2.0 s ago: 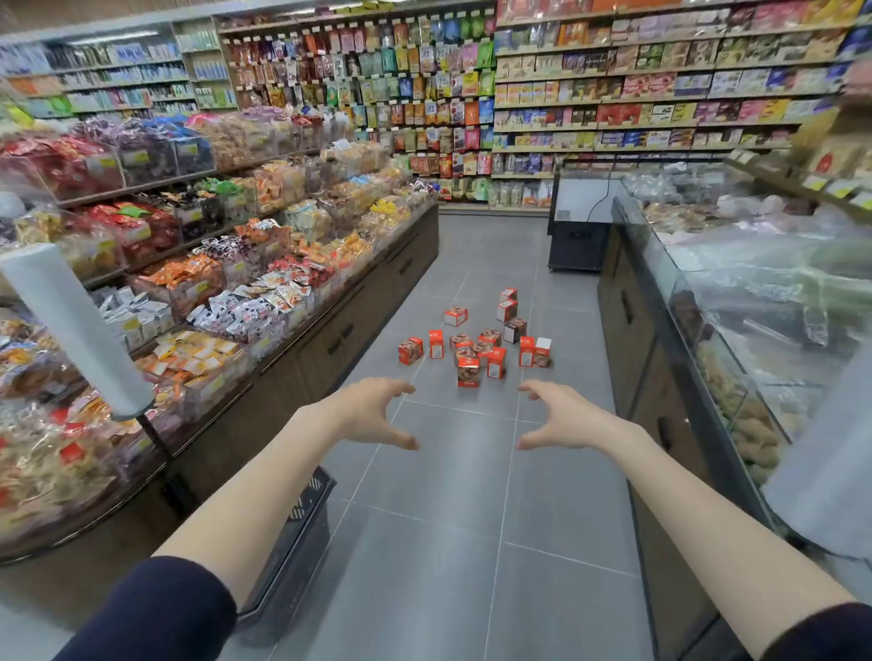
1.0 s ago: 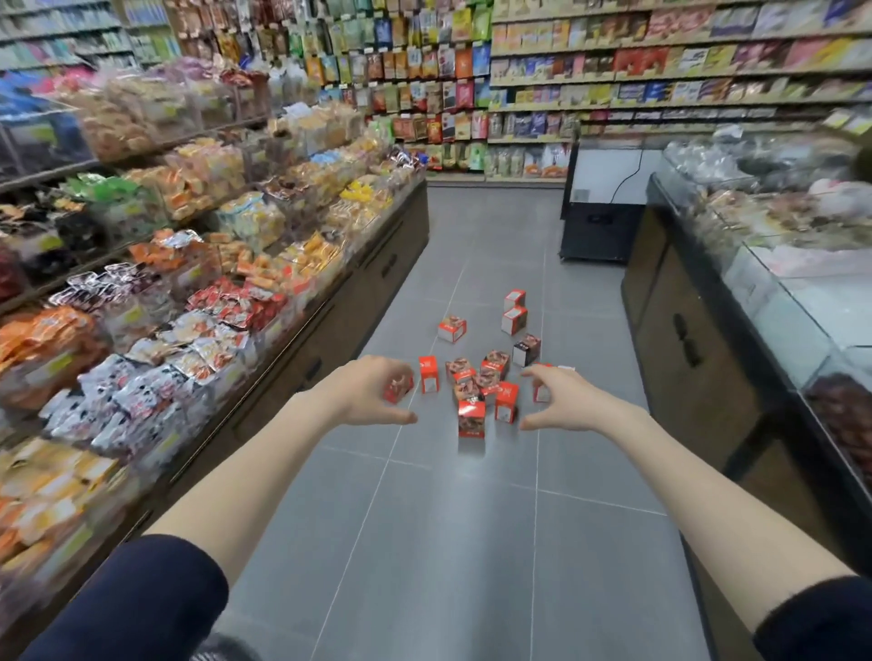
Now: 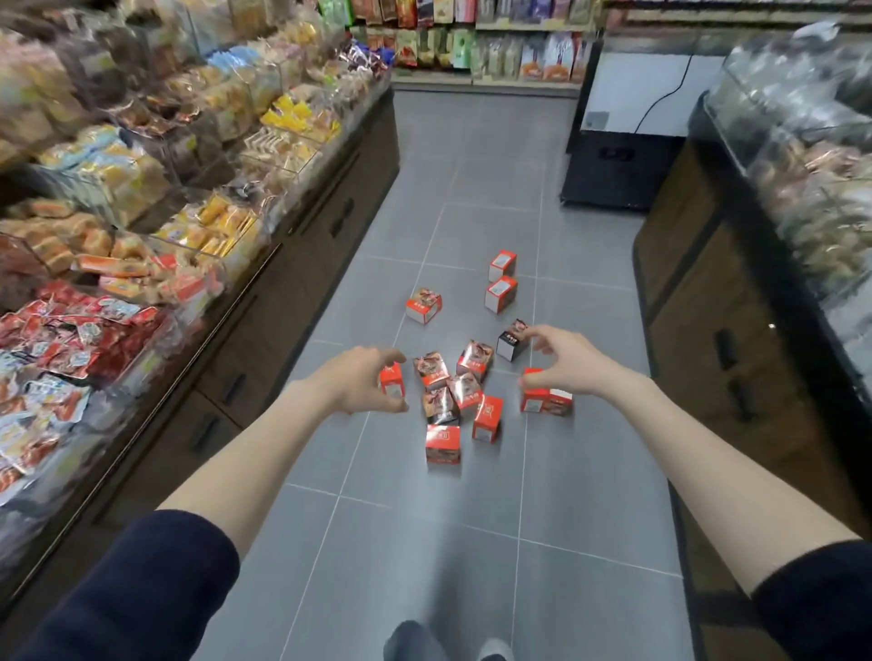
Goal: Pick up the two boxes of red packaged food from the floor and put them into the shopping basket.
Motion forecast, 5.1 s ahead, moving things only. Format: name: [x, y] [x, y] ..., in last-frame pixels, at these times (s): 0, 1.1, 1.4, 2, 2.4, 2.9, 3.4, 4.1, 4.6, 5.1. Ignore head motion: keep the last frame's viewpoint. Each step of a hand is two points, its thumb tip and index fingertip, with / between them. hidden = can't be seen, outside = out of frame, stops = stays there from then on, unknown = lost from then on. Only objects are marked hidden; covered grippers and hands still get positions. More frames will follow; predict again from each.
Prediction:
red food box: [443, 444] [443, 444] [443, 444] [449, 437] [435, 406] [431, 403] [410, 386] [323, 370] [104, 653] hidden
red food box: [488, 417] [488, 417] [488, 417] [488, 417] [488, 417] [489, 416] [478, 398] [386, 338] [193, 479] outside
left hand: [407, 405]/[403, 356] [431, 399]/[433, 378] [445, 427]/[445, 401] [445, 449]/[446, 418] [437, 407]/[428, 381] [433, 398]/[424, 389] [414, 381]/[402, 374] [329, 365]/[299, 350] [112, 645]/[18, 631] unknown
right hand: [514, 386]/[522, 334] [478, 373]/[490, 362] [477, 405]/[487, 394] [478, 416]/[493, 407] [481, 416]/[502, 411] [471, 413]/[505, 414] [463, 396]/[494, 394] [385, 345]/[396, 316] [198, 494]/[152, 445] outside

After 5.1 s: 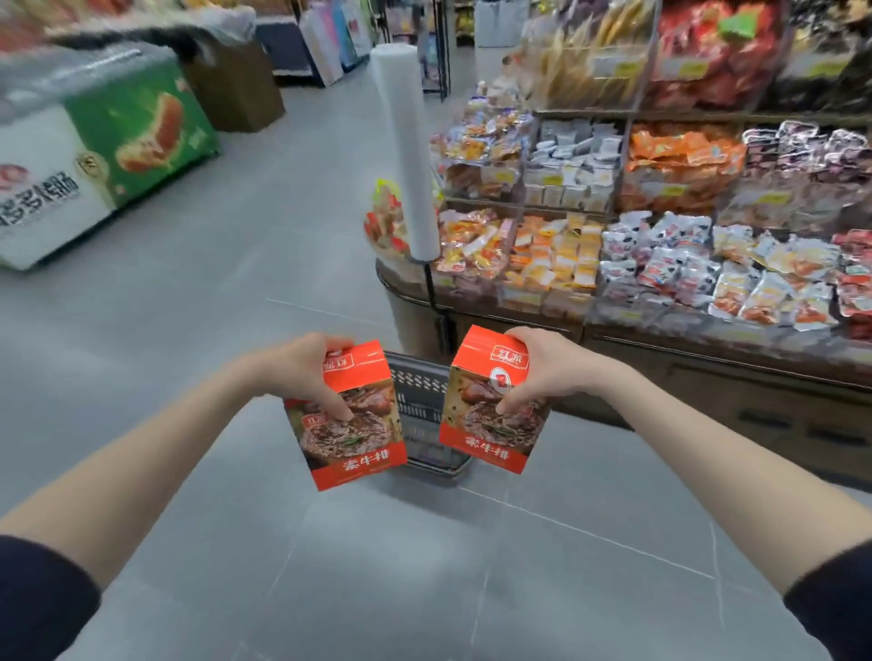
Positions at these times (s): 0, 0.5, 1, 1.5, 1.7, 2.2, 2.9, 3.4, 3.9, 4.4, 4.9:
red food box: [346, 416] [266, 343] [296, 309] [337, 317] [351, 337] [379, 386] [397, 411] [400, 413] [400, 413] [400, 413] hidden
red food box: [496, 399] [375, 329] [381, 300] [390, 329] [392, 345] [411, 395] [421, 417] [418, 412] [418, 412] hidden hidden
left hand: [356, 416]/[357, 339] [270, 338]/[274, 293] [302, 306]/[309, 279] [335, 323]/[358, 299] [344, 343]/[367, 321] [372, 396]/[387, 373] [391, 420]/[403, 396] [392, 399]/[403, 377] [395, 343]/[419, 329] [550, 425]/[617, 405] outside
right hand: [491, 407]/[497, 336] [371, 329]/[373, 286] [376, 303]/[384, 273] [380, 340]/[405, 311] [384, 361]/[407, 329] [408, 411]/[420, 381] [419, 433]/[427, 406] [418, 414]/[431, 390] [428, 390]/[468, 369] [571, 568]/[680, 585] outside

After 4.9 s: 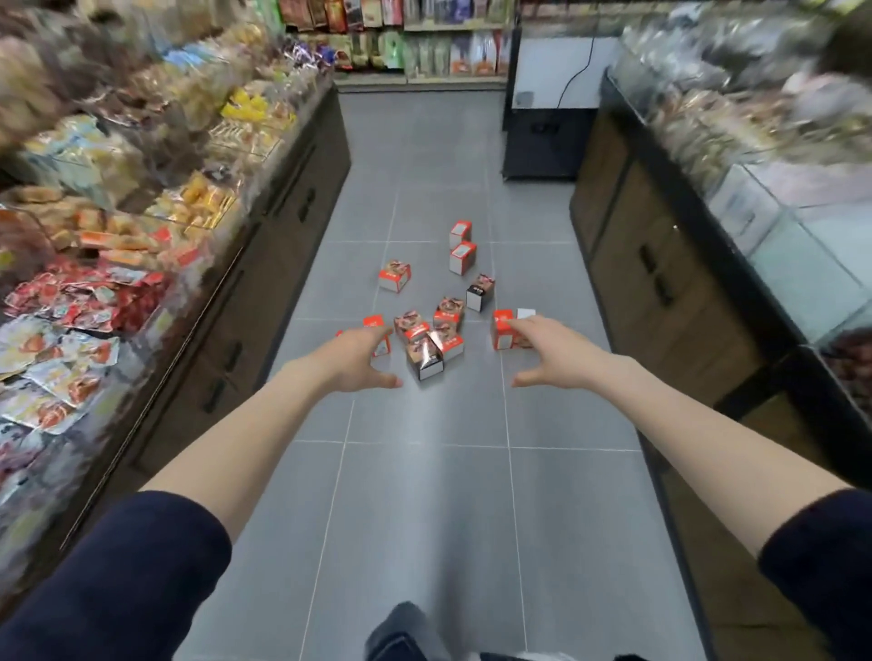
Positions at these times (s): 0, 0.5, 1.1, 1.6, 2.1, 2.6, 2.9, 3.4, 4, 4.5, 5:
red food box: [503, 328] [503, 328] [503, 328] [503, 328] [503, 328] [503, 328] [501, 331] [485, 316] [479, 312] [478, 290] [464, 256]
red food box with white end: [525, 324] [525, 324] [525, 324] [525, 324] [525, 324] [525, 324] [525, 324] [527, 325] [530, 335] [524, 312] [506, 260]
left hand: [401, 381]/[390, 327] [454, 250]/[455, 219] [518, 207]/[520, 190] [508, 242]/[511, 233] [495, 297]/[511, 289] [502, 320]/[507, 324] [498, 324]/[507, 326] [484, 317]/[489, 303] [484, 302]/[470, 300] [483, 280]/[471, 282] [471, 241]/[452, 246]
right hand: [506, 385]/[504, 321] [534, 272]/[550, 243] [569, 218]/[580, 204] [563, 237]/[569, 233] [540, 287]/[547, 283] [531, 316]/[538, 311] [529, 320]/[537, 316] [524, 315]/[532, 314] [512, 326]/[540, 321] [513, 296]/[533, 298] [505, 245]/[508, 241]

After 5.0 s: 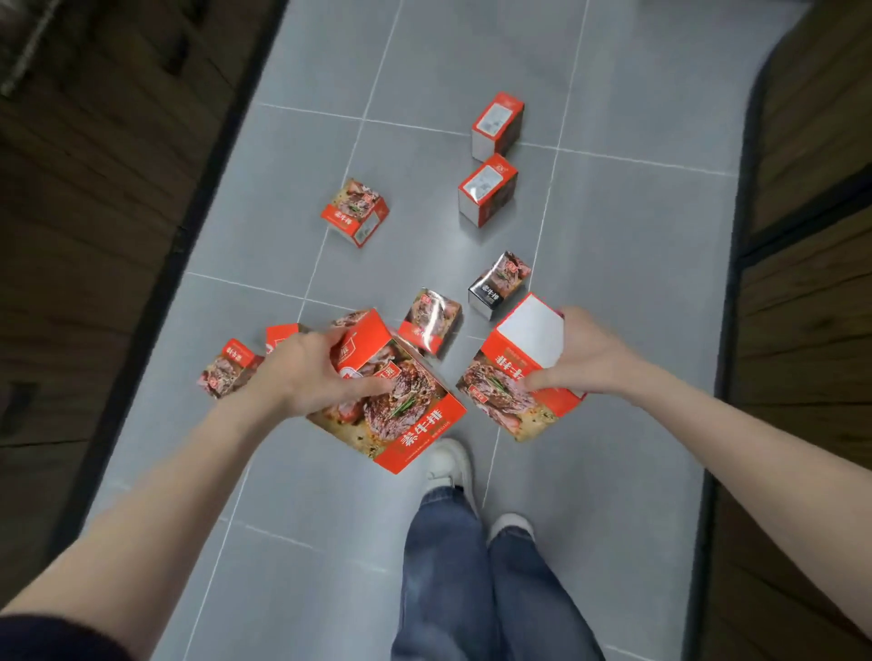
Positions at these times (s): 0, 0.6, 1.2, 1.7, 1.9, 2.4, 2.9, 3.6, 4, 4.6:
red food box: [387, 393] outside hidden hidden hidden hidden hidden outside outside outside
red food box with white end: [523, 368] outside hidden hidden hidden hidden outside outside outside outside
right hand: [513, 390]/[537, 335] outside unknown

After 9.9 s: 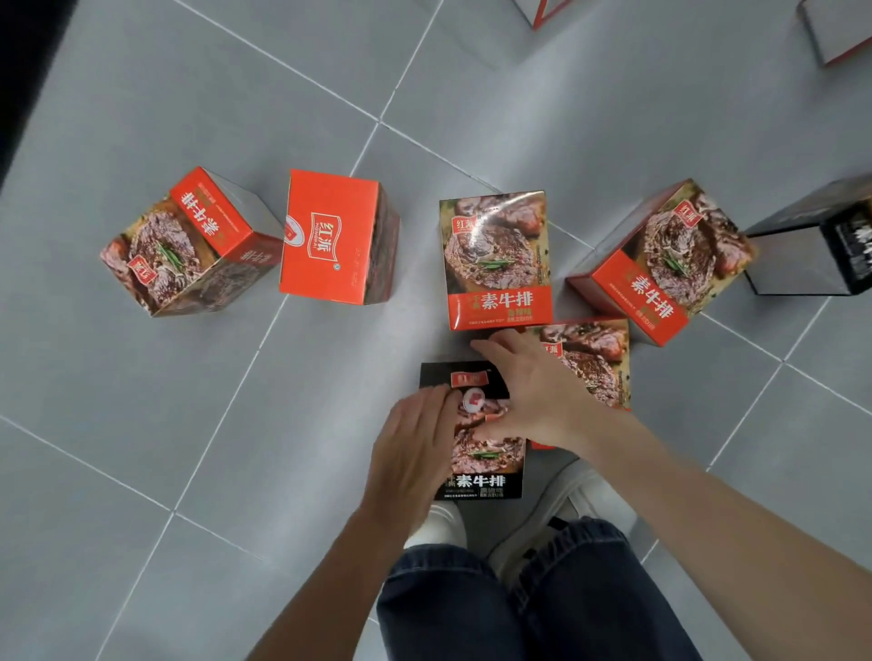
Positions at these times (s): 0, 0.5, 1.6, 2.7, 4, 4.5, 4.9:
black food box: [473, 429] [474, 451] [698, 471] [663, 513] hidden hidden hidden
red food box: [583, 371] [583, 371] [573, 388] [579, 424] hidden hidden hidden
left hand: [452, 478]/[447, 401] [455, 513]/[455, 441] [592, 399]/[588, 306] [608, 450]/[579, 353] unknown
right hand: [469, 431]/[468, 335] [464, 473]/[474, 397] [757, 514]/[764, 410] [698, 550]/[707, 448] unknown

